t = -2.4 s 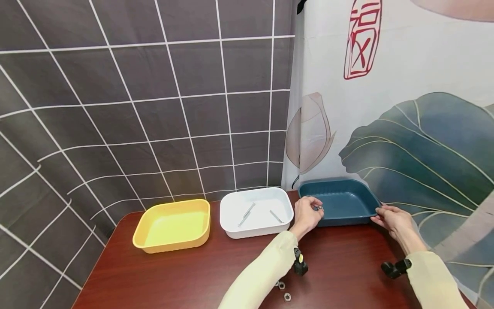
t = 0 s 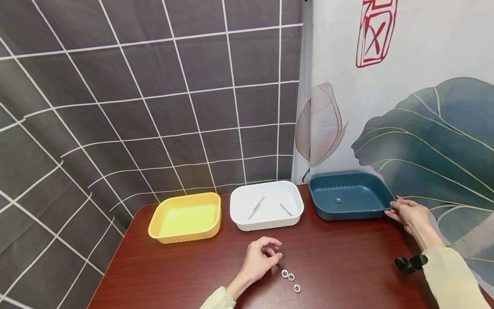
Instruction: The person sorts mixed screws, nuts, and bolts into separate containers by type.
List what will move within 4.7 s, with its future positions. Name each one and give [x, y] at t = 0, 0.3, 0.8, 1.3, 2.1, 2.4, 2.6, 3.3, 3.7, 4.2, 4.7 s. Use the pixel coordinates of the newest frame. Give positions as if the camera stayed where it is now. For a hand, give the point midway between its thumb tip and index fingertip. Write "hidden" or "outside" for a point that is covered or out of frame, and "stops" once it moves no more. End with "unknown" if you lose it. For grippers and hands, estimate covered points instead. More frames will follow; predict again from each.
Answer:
silver hex nut: [285, 273] [285, 273] [285, 273] [285, 273] [285, 273] [284, 273] [284, 274] [285, 251] [293, 232] [311, 212] [319, 203]
left hand: [285, 253] [283, 262] [288, 272] [288, 275] [291, 276] [292, 276] [292, 277] [292, 253] [300, 234] [319, 214] [328, 205]

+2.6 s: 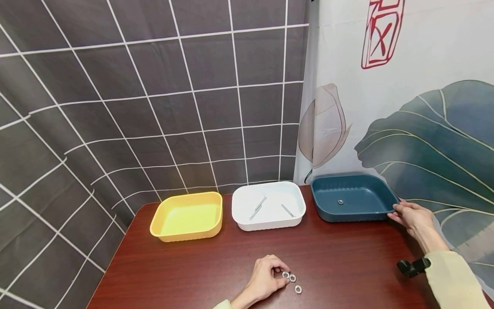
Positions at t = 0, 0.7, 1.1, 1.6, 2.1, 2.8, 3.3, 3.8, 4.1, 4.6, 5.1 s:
silver hex nut: [286, 275] [287, 251] [295, 233] [313, 213] [322, 204] [346, 205] [369, 205] stops
left hand: [293, 278] [294, 254] [302, 235] [321, 215] [330, 207] [335, 203] [323, 215] [295, 246] [292, 255] [293, 270] [294, 276]

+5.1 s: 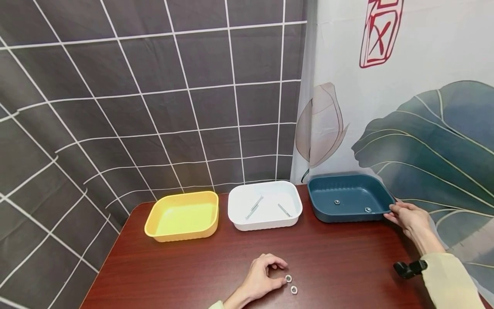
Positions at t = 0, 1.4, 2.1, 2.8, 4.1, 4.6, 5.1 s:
silver hex nut: [289, 278] [288, 279] [286, 271] [293, 232] [329, 202] stops
left hand: [290, 276] [298, 285] [295, 276] [302, 235] [337, 203] [335, 198] [321, 209]

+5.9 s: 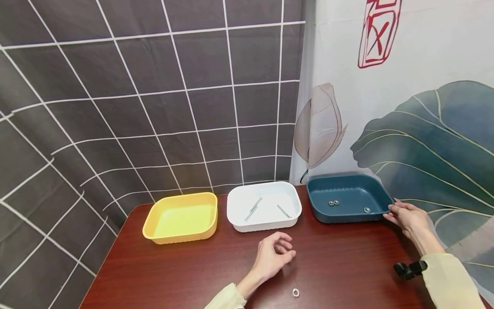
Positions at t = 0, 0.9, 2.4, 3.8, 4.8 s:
silver hex nut: [296, 292] [296, 292] [296, 292] [303, 234] [328, 205]
left hand: [297, 248] [293, 282] [301, 294] [309, 236] [336, 207]

